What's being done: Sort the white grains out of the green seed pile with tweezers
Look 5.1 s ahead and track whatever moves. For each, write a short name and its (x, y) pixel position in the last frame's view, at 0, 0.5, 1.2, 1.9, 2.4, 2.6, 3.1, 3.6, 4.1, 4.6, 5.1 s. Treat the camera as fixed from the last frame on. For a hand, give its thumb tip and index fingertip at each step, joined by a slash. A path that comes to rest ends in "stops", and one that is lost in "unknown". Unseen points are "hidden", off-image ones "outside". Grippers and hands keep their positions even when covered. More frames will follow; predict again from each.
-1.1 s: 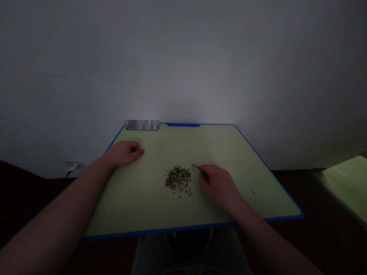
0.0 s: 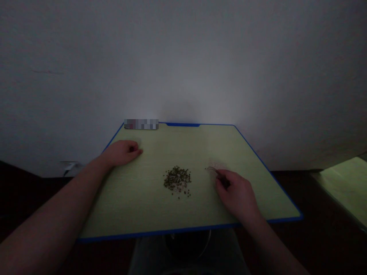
clear plastic protractor: (215, 172) (214, 175) (211, 178) (208, 172) (204, 172) (202, 182) (199, 186) (199, 178) (200, 192) (203, 191) (200, 197)
right hand: (219, 179)/(214, 174) (218, 181)/(211, 176) (216, 183)/(209, 177) (213, 177)/(207, 172) (209, 177)/(202, 173) (209, 187)/(201, 184) (206, 189)/(197, 187) (204, 180)/(196, 178) (209, 193)/(200, 193) (210, 194)/(202, 194) (209, 198)/(200, 198)

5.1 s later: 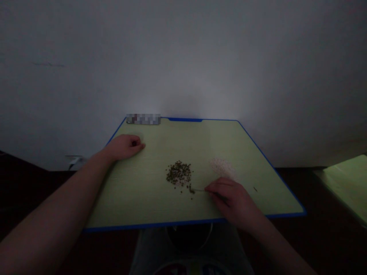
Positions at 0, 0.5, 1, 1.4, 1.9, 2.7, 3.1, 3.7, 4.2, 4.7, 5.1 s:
clear plastic protractor: (203, 191) (202, 189) (202, 194) (201, 193) (197, 197) (196, 214) (190, 212) (190, 215) (190, 206) (201, 193) (192, 196)
small cluster of green seeds: (192, 191) (192, 192) (191, 195) (191, 196) (190, 199) (192, 223) hidden hidden hidden hidden hidden
right hand: (213, 193)/(203, 193) (212, 191)/(203, 191) (212, 195)/(202, 195) (210, 194)/(201, 194) (206, 198)/(197, 200) (206, 215)/(198, 215) (202, 210)/(192, 210) (201, 212)/(193, 214) (199, 211)/(191, 209) (210, 205)/(198, 197) (204, 208)/(193, 201)

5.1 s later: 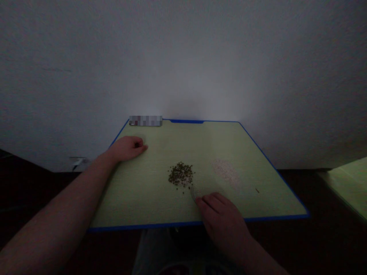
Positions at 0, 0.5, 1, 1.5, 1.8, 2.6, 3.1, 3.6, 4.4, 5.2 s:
clear plastic protractor: (194, 196) (195, 192) (200, 185) (202, 179) (214, 172) (200, 183) (198, 185) (202, 178) (201, 176) (199, 185)
right hand: (206, 207)/(196, 200) (206, 203)/(197, 196) (209, 196)/(199, 188) (210, 189)/(201, 182) (218, 182)/(210, 175) (211, 191)/(200, 186) (207, 192)/(196, 187) (209, 185)/(200, 180) (209, 185)/(199, 177) (209, 193)/(198, 188)

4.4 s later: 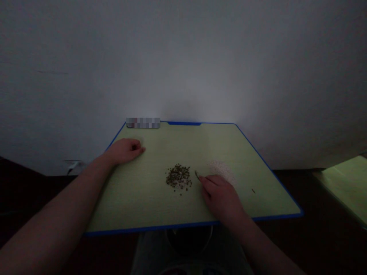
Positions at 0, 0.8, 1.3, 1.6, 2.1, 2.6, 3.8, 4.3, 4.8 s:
clear plastic protractor: (198, 177) (196, 186) (196, 189) (197, 194) (198, 196) (201, 192) (194, 199) (195, 195) (197, 192)
right hand: (206, 186)/(196, 178) (206, 194)/(195, 189) (206, 193)/(196, 191) (209, 199)/(198, 197) (210, 203)/(199, 200) (211, 199)/(201, 195) (204, 204)/(193, 201) (206, 202)/(195, 198) (207, 202)/(196, 195)

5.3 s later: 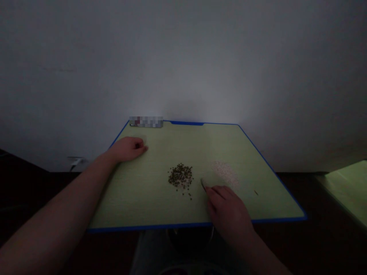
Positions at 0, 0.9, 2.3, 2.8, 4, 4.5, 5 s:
clear plastic protractor: (205, 186) (198, 180) (197, 195) (196, 196) (193, 199) (193, 193) (191, 199)
right hand: (212, 198)/(202, 189) (204, 193)/(194, 185) (207, 202)/(197, 198) (209, 203)/(198, 198) (207, 205)/(195, 201) (205, 201)/(195, 196) (204, 206)/(191, 202)

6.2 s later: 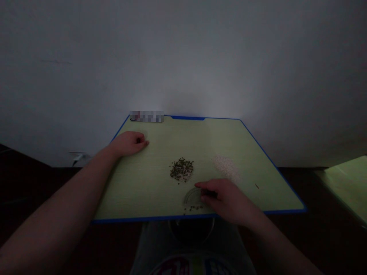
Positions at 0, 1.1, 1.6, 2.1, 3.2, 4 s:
clear plastic protractor: (195, 198) (196, 206) (188, 195) (182, 207) (190, 184) (180, 192)
small cluster of green seeds: (193, 208) (190, 213) (186, 215) hidden hidden hidden
right hand: (205, 196)/(193, 188) (208, 208)/(198, 195) (198, 197)/(188, 189) (193, 204)/(182, 200) (197, 188)/(189, 181) (192, 191)/(182, 189)

